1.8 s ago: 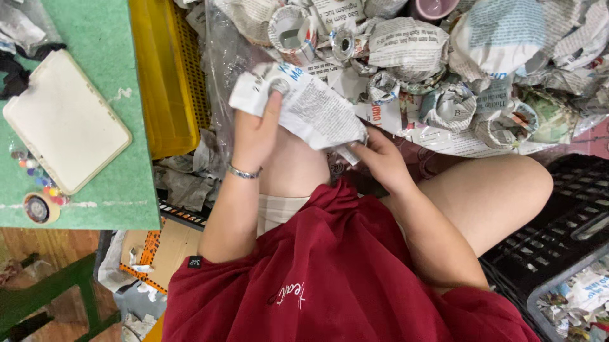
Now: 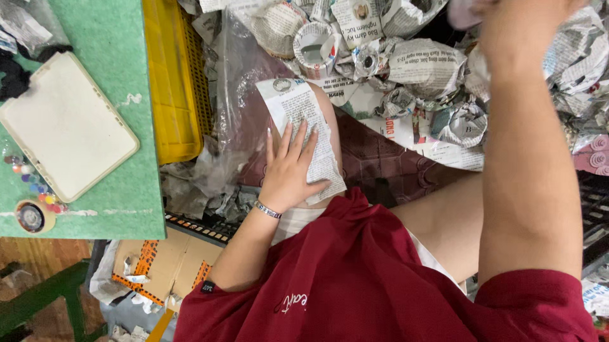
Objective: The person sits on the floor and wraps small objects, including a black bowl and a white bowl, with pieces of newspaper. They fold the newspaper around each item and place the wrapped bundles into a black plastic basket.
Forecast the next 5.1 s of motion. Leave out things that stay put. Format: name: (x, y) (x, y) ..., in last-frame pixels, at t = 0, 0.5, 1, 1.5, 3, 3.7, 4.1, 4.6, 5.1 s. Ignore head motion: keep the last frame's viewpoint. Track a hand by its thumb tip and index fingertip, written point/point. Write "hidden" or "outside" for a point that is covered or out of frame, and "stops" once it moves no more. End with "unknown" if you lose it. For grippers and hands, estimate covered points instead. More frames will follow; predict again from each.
newspaper strip with blue lettering and round logo: (303, 128) (297, 118) (300, 120) (298, 118) (303, 152) (295, 144) (301, 149) (299, 138) (305, 141)
pink ceramic cup: (463, 12) (343, 162) (326, 172) (323, 163) hidden hidden hidden hidden hidden
left hand: (329, 185)/(314, 132) (329, 181)/(312, 128) (315, 216)/(315, 161) (321, 184)/(324, 159) (315, 190)/(308, 156) (308, 175)/(292, 142) (305, 176)/(299, 141) (298, 162)/(287, 124) (300, 154)/(299, 118)
right hand: (507, 5)/(505, 6) (362, 175)/(361, 171) (338, 190)/(337, 179) (333, 184)/(336, 168) (332, 192)/(322, 160) (316, 167)/(311, 125) (322, 175)/(316, 145) (309, 158)/(309, 111) (317, 162)/(319, 122)

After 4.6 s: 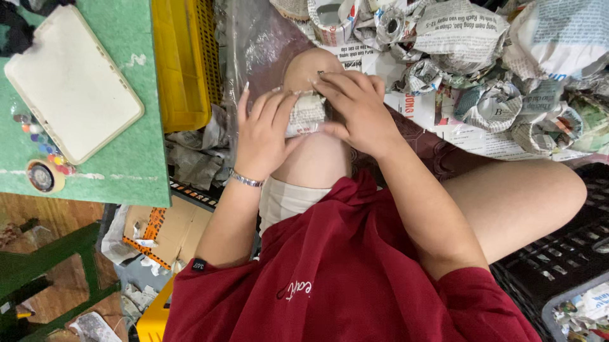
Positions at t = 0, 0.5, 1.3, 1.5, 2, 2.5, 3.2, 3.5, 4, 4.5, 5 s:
newspaper strip with blue lettering and round logo: (306, 114) (313, 117) (390, 164) (374, 174) (402, 141) (543, 29) outside outside outside outside outside
left hand: (305, 140)/(294, 97) (307, 132)/(307, 91) (377, 181)/(390, 169) (360, 180)/(386, 173) (394, 144)/(408, 123) (409, 155)/(431, 123) (420, 147)/(442, 125) (420, 149)/(439, 129) (418, 149)/(437, 131) stops
right hand: (316, 136)/(319, 84) (325, 140)/(330, 96) (391, 189)/(400, 141) (387, 194)/(391, 152) (413, 140)/(425, 112) (568, 14)/(598, 4) outside outside outside outside outside

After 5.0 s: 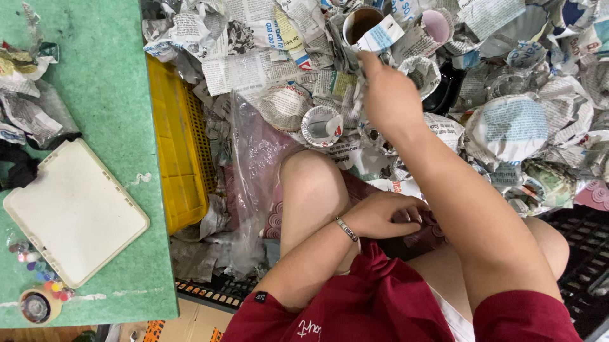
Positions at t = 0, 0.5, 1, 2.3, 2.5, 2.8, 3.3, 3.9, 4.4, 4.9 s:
newspaper strip with headlines and colour photos: (360, 100) (430, 160) (419, 198) (449, 217) (451, 221) (435, 214) (433, 221) (439, 223) (459, 213) (389, 207)
left hand: (415, 228)/(428, 208) (405, 210)/(399, 184) (383, 194)/(384, 187) (441, 240)/(464, 210) (433, 238)/(452, 219) (436, 246)/(440, 206) (438, 260)/(448, 260) (430, 235)/(409, 193) (394, 250)/(391, 202) (327, 252)/(332, 212)
right hand: (371, 89)/(366, 57) (448, 169)/(480, 142) (455, 211)/(470, 196) (470, 206)/(473, 194) (487, 203)/(491, 191) (473, 205)/(478, 195) (488, 205)/(497, 194) (515, 214)/(517, 197) (559, 209)/(565, 190) (482, 196)/(497, 183)

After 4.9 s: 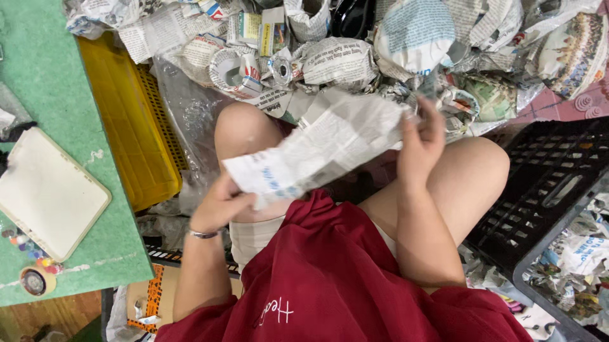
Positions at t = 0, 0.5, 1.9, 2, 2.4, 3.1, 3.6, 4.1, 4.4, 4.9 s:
newspaper strip with headlines and colour photos: (319, 147) (261, 163) (251, 146) (251, 145) (253, 146) (242, 150) (241, 167) (249, 174) (251, 171) (244, 171)
glossy black oval dish: (353, 18) (353, 18) (353, 18) (353, 18) (353, 12) (375, 6) (299, 153) (265, 179) (273, 194) (278, 195)
left hand: (257, 196)/(257, 159) (198, 175)/(157, 147) (275, 159)/(262, 138) (276, 159)/(261, 137) (271, 161)/(264, 138) (261, 166)/(266, 149) (269, 211)/(266, 192) (266, 231)/(256, 214) (239, 175)/(207, 153) (236, 176)/(205, 157)
right hand: (406, 118)/(418, 102) (331, 154)/(321, 144) outside outside outside outside (323, 142)/(317, 122) (285, 165)/(275, 152) (292, 177)/(284, 167) (297, 182)/(293, 172)

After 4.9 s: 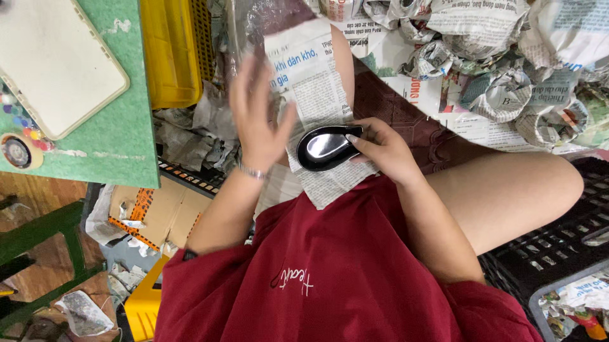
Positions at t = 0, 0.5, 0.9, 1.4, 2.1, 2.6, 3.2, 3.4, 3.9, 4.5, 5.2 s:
newspaper strip with headlines and colour photos: (316, 106) (315, 104) (314, 95) (314, 91) (312, 96) (310, 102) (309, 100) (309, 101) (305, 99) (313, 127) (307, 103)
glossy black oval dish: (329, 147) (332, 149) (332, 142) (325, 141) (321, 129) (320, 133) hidden hidden hidden hidden hidden
left hand: (302, 109)/(281, 72) (324, 180)/(334, 125) (326, 172)/(327, 116) (302, 166)/(307, 111) (315, 167)/(320, 157) (311, 155)/(312, 149) (291, 62)/(277, 47) (294, 67)/(282, 57) (295, 74)/(280, 64) (301, 113)/(302, 106) (339, 143)/(332, 112)
right hand: (354, 140)/(351, 127) (353, 144)/(353, 122) (348, 190)/(350, 148) (342, 149)/(340, 133) (343, 164)/(340, 148) (340, 144)/(340, 134) (319, 89)/(325, 93) (319, 89)/(330, 93) (316, 88)/(337, 63) (334, 112)/(321, 97) (329, 87)/(327, 81)

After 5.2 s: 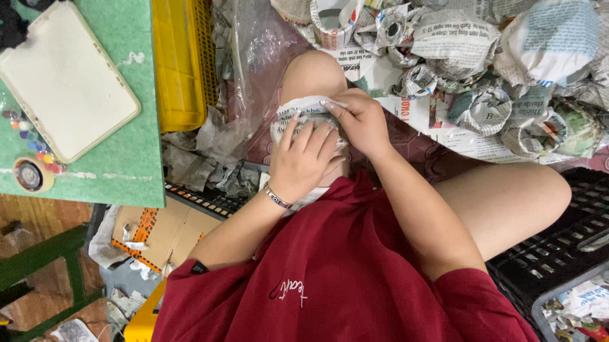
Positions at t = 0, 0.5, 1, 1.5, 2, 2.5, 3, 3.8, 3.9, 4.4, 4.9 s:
newspaper strip with headlines and colour photos: (309, 122) (312, 115) (320, 132) (324, 142) (318, 134) (311, 130) (315, 122) (326, 146) (326, 145) (325, 140) (343, 168)
left hand: (339, 158)/(332, 129) (329, 163)/(330, 121) (330, 157)/(323, 126) (330, 162)/(320, 137) (330, 161)/(321, 135) (328, 158)/(318, 131) (326, 151)/(318, 121) (315, 160)/(320, 123) (316, 161)/(321, 124) (321, 154)/(306, 91) (343, 195)/(357, 126)
right hand: (329, 107)/(327, 102) (324, 89)/(324, 88) (340, 115)/(328, 108) (344, 136)/(331, 125) (353, 148)/(333, 140) (340, 156)/(328, 133) (334, 153)/(328, 123) (337, 164)/(333, 130) (335, 164)/(332, 130) (344, 154)/(349, 133) (384, 166)/(359, 146)

